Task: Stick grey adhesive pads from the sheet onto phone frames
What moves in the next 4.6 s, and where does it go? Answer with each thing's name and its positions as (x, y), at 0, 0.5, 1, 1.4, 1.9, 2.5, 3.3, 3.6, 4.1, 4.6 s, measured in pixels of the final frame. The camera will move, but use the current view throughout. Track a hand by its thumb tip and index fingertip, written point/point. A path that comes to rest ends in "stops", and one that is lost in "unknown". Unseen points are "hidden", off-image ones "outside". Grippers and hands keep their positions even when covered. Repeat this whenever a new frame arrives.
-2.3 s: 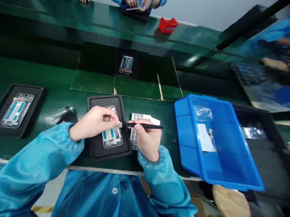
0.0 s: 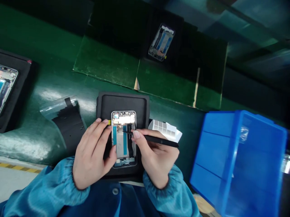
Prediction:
black tweezers: (152, 139) (149, 137) (150, 137) (149, 136) (149, 137) (149, 137) (148, 137) (147, 136) (146, 137) (150, 135)
left hand: (112, 145)/(113, 127) (112, 144)/(112, 126) (112, 144)/(112, 126) (113, 144)/(112, 127) (112, 144)/(111, 127) (112, 143)/(112, 127) (112, 144)/(113, 128) (113, 144)/(118, 129) (115, 145)/(117, 128) (114, 144)/(120, 128)

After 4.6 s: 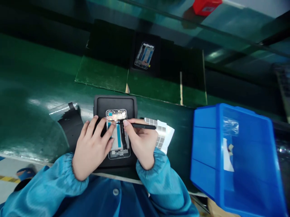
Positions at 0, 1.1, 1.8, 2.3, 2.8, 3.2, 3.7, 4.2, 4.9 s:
black tweezers: (137, 125) (139, 125) (156, 134) (169, 157) (170, 147) (174, 149) (149, 151) (97, 150) (87, 151)
black tray with phone frame: (116, 133) (116, 133) (115, 133) (82, 118) (20, 97) stops
black film sheet with clear backing: (71, 125) (71, 125) (71, 125) (71, 125) (71, 125) (71, 125) (73, 126) (67, 128) (68, 136)
left hand: (110, 138)/(114, 123) (110, 145)/(113, 129) (97, 137)/(92, 123) (45, 122)/(44, 107) (8, 94)/outside (110, 130)/(112, 119) (68, 118)/(58, 104) (56, 129)/(57, 126) (57, 137)/(59, 143)
right hand: (124, 121)/(126, 121) (128, 120)/(127, 121) (147, 129)/(144, 127) (168, 151)/(161, 147) (163, 143)/(160, 140) (168, 144)/(166, 141) (135, 149)/(135, 146) (81, 148)/(80, 145) (72, 147)/(71, 144)

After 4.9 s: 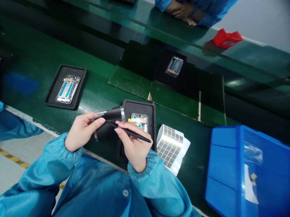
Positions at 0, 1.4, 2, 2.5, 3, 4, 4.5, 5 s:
black tweezers: (130, 132) (160, 130) (160, 135) (161, 131) (158, 128) (158, 129) (157, 129) (213, 160)
black film sheet with clear backing: (109, 121) (102, 119) (102, 112) stops
left hand: (105, 118)/(101, 125) (103, 111)/(96, 103) (133, 129)/(133, 131) (126, 120)/(126, 120) (132, 127)/(137, 117) (132, 128)/(137, 119) (134, 128)/(139, 120) (133, 133)/(143, 123)
right hand: (117, 127)/(118, 125) (148, 126)/(150, 125) (148, 131)/(149, 130) (153, 126)/(151, 126) (148, 122)/(148, 122) (147, 124)/(147, 123) (146, 124)/(147, 123) (198, 148)/(199, 149)

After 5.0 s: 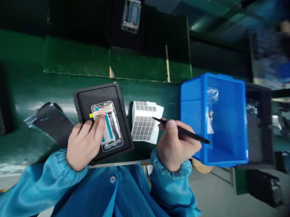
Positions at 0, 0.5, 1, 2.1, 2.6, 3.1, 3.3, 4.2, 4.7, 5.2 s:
black tweezers: (180, 130) (179, 127) (165, 106) (162, 103) (180, 108) (170, 129) (159, 129) (140, 127) (127, 117) (124, 116)
small grey adhesive pad: hidden hidden hidden (145, 103) (155, 104) (129, 126) (118, 125) (109, 122) (110, 117) (108, 118)
left hand: (99, 130)/(104, 116) (147, 115)/(157, 107) (142, 112)/(146, 92) (140, 109)/(145, 94) (145, 111)/(152, 91) (138, 133)/(129, 111) (124, 131)/(114, 112) (111, 127)/(100, 110) (91, 131)/(90, 122) (98, 133)/(94, 121)
right hand: (166, 120)/(167, 121) (172, 123)/(171, 121) (159, 104)/(157, 102) (157, 101)/(155, 100) (175, 103)/(172, 103) (156, 128)/(156, 123) (146, 127)/(146, 123) (128, 124)/(129, 121) (114, 115)/(116, 115) (110, 115)/(113, 115)

